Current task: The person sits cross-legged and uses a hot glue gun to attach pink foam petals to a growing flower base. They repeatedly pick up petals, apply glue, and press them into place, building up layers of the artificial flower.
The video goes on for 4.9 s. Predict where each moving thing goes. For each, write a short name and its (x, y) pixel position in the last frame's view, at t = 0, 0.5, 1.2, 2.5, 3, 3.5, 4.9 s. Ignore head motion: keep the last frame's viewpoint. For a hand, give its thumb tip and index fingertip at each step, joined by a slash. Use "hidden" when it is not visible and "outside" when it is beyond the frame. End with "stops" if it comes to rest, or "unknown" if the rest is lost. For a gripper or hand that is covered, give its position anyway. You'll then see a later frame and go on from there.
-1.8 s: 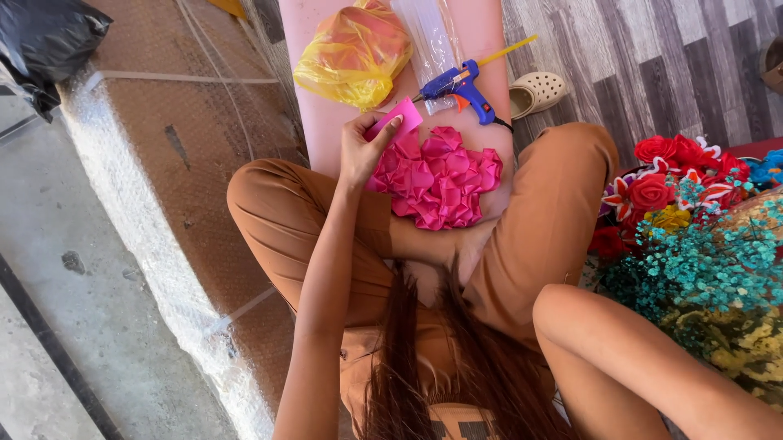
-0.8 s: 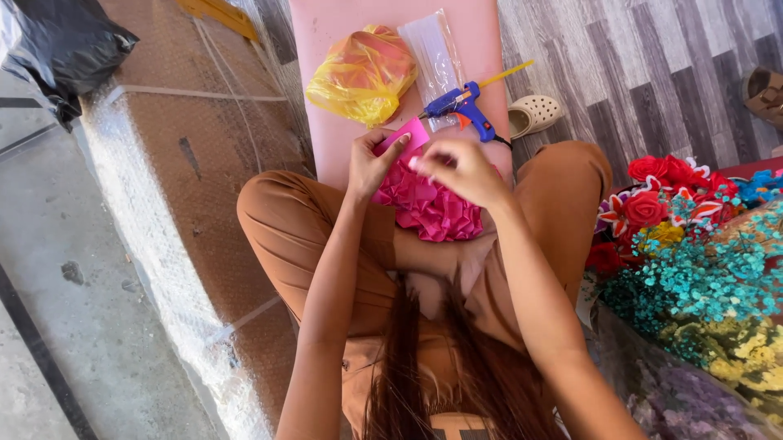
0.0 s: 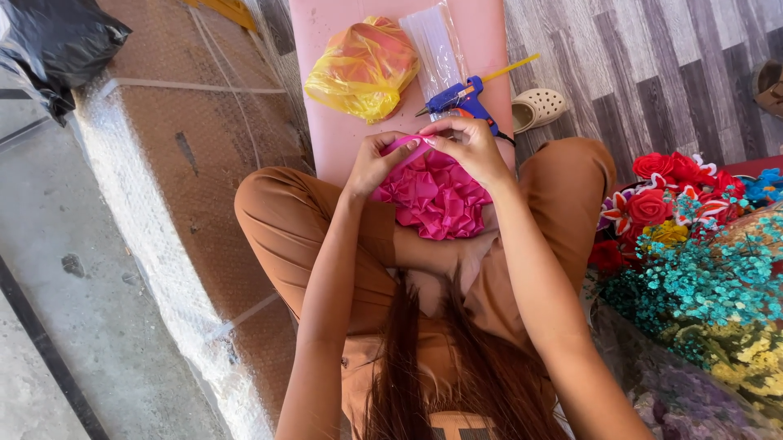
pink ribbon petal piece: (409, 147) (406, 157) (408, 151) (413, 147) (413, 149) (410, 146) (385, 130)
left hand: (422, 141)/(422, 145) (417, 146)/(422, 150) (422, 151)/(421, 151) (426, 150)/(424, 154) (431, 157)/(422, 162) (428, 150)/(416, 164) (389, 128)/(395, 130)
right hand: (424, 139)/(421, 127) (426, 143)/(420, 135) (430, 146)/(418, 140) (430, 140)/(431, 138) (427, 141)/(428, 140) (428, 134)/(429, 133) (457, 126)/(478, 108)

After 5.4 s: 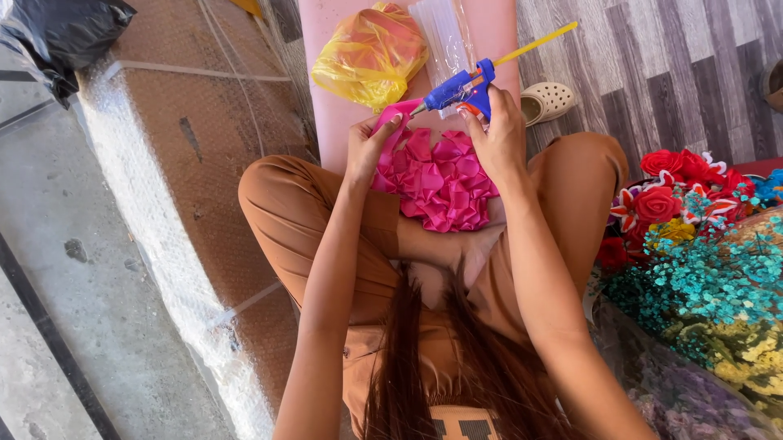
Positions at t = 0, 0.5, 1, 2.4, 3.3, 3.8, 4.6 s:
pink ribbon petal piece: (394, 120) (396, 121) (396, 122) (422, 133) (423, 140) (424, 141) (421, 146)
blue hot glue gun: (465, 88) (463, 87) (466, 85) (485, 91) stops
left hand: (405, 117)/(404, 124) (401, 118)/(408, 120) (404, 118)/(411, 121) (427, 135)/(428, 136) (428, 132)/(432, 135) stops
right hand: (462, 111)/(482, 87) (466, 109)/(481, 85) (469, 106)/(488, 78) (439, 115)/(438, 108) (432, 122)/(431, 112) (434, 127)/(433, 116) (441, 130)/(433, 125)

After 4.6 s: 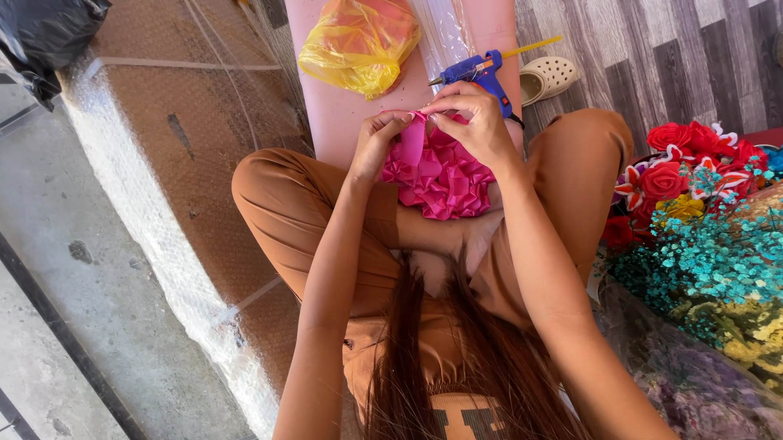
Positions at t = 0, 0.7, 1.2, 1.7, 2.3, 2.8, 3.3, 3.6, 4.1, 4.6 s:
pink ribbon petal piece: (412, 133) (416, 138) (415, 137) (415, 136) (419, 138) (415, 138) (417, 136) (418, 138) (417, 138) (405, 119)
left hand: (414, 115)/(419, 120) (421, 123)/(422, 121) (421, 123)/(423, 123) (429, 127)/(426, 125) (433, 128)/(430, 126) (431, 130)/(426, 130) (431, 131)/(429, 130) (432, 133)/(429, 133) (434, 133)/(429, 131) (421, 117)/(414, 125)
right hand: (432, 116)/(424, 110) (430, 116)/(420, 110) (429, 117)/(421, 110) (426, 115)/(420, 108) (428, 112)/(429, 109) (425, 113)/(426, 110) (424, 114)/(426, 112) (424, 120)/(427, 116) (425, 117)/(426, 114) (435, 104)/(436, 97)

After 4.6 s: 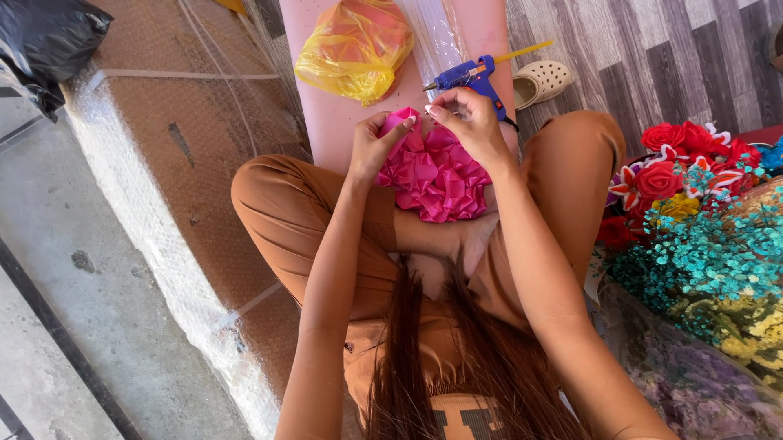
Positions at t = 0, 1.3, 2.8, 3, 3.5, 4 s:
pink ribbon petal piece: (400, 125) (400, 123) (394, 107) (399, 112) (396, 112) (405, 116)
blue hot glue gun: (470, 76) (470, 76) (470, 75) (468, 75) (472, 72) (451, 75)
left hand: (416, 122)/(409, 130) (411, 121)/(410, 127) (389, 105)/(386, 131) (397, 110)/(392, 131) (391, 110)/(390, 106) (399, 111)/(400, 124)
right hand: (429, 109)/(430, 103) (476, 97)/(471, 102) (462, 98)/(485, 85) (459, 96)/(489, 79) (468, 93)/(493, 84) (447, 95)/(462, 82)

